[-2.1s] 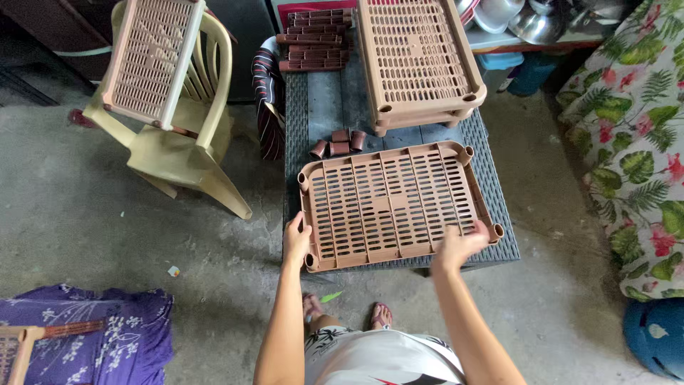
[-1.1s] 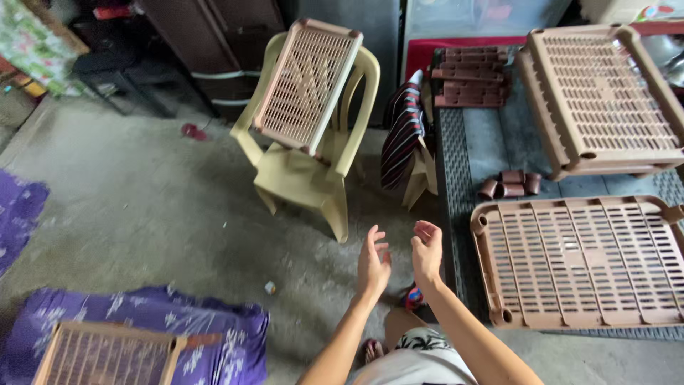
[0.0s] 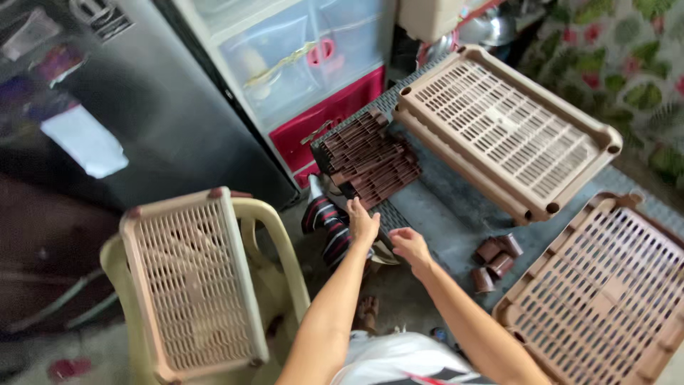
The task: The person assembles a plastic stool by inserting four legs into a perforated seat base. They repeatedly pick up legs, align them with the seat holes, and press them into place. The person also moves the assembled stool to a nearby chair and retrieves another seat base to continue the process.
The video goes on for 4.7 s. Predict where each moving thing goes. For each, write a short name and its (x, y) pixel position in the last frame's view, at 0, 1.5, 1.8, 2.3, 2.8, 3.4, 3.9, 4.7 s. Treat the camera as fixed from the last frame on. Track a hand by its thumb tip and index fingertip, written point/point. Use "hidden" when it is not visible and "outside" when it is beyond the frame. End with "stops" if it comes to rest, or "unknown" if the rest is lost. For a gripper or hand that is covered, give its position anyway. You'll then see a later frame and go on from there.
dark brown plastic leg: (389, 188) outside outside outside outside outside outside outside
left hand: (376, 213)/(355, 197) (559, 369)/(559, 358) outside outside outside outside outside outside
right hand: (394, 237)/(392, 235) outside outside outside outside outside outside outside

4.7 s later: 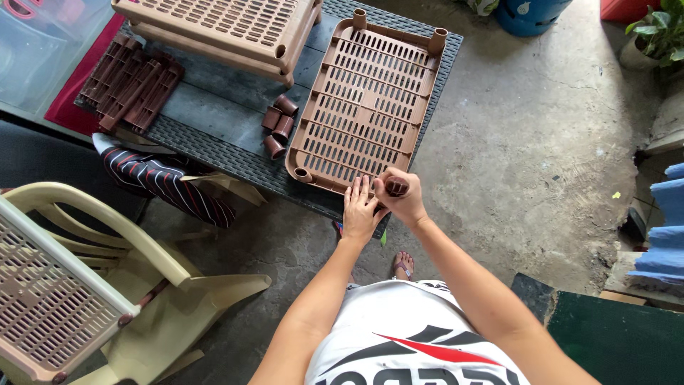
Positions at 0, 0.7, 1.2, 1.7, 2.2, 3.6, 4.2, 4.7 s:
dark brown plastic leg: (129, 96) (129, 96) (129, 96) (129, 96) (129, 96) (129, 96) (135, 95) (180, 107)
left hand: (387, 210)/(381, 186) (388, 212)/(374, 182) (393, 210)/(377, 186) (390, 207)/(373, 189) (383, 211)/(366, 183) (146, 136)/(124, 118) (143, 124)/(127, 111) (151, 134)/(135, 126)
right hand: (378, 180)/(385, 184) (371, 180)/(377, 185) (371, 174)/(380, 185) (378, 168)/(386, 184) (377, 157)/(363, 167) (175, 146)/(175, 134) (164, 126)/(171, 117) (202, 97)/(192, 97)

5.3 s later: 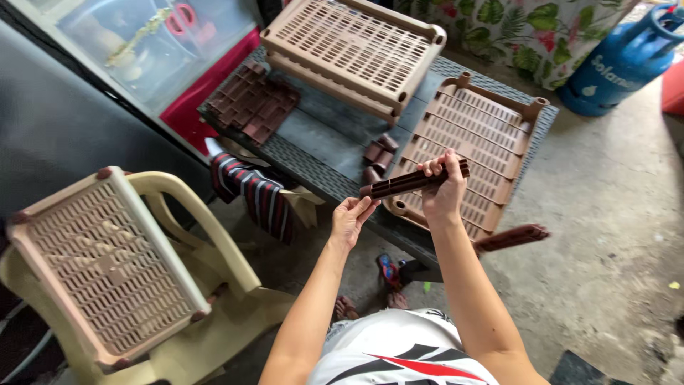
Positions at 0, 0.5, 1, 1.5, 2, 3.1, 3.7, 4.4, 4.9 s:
dark brown plastic leg: (413, 180) (427, 188) (415, 186) (400, 189) (403, 187) (396, 187) (388, 180) (385, 167) (385, 167)
left hand: (365, 198)/(361, 201) (385, 217)/(376, 197) (399, 210)/(386, 200) (399, 209)/(386, 199) (400, 208)/(388, 199) (398, 206)/(386, 196) (378, 207)/(365, 185) (269, 149)/(250, 143) (262, 133)/(243, 131)
right hand: (454, 147)/(444, 159) (450, 160)/(441, 176) (435, 150)/(428, 167) (393, 161)/(395, 171) (393, 160)/(397, 174) (393, 148)/(393, 167) (382, 142)/(380, 157) (280, 151)/(284, 147) (285, 157)/(291, 150)

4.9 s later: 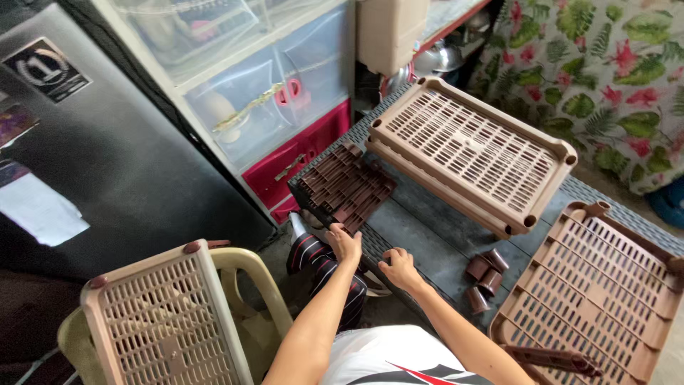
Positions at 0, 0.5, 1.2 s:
dark brown plastic leg: (368, 207) (406, 224) (666, 354)
left hand: (359, 232)/(340, 225) (391, 244)/(384, 242) outside
right hand: (380, 264)/(385, 255) (410, 248)/(411, 243) outside

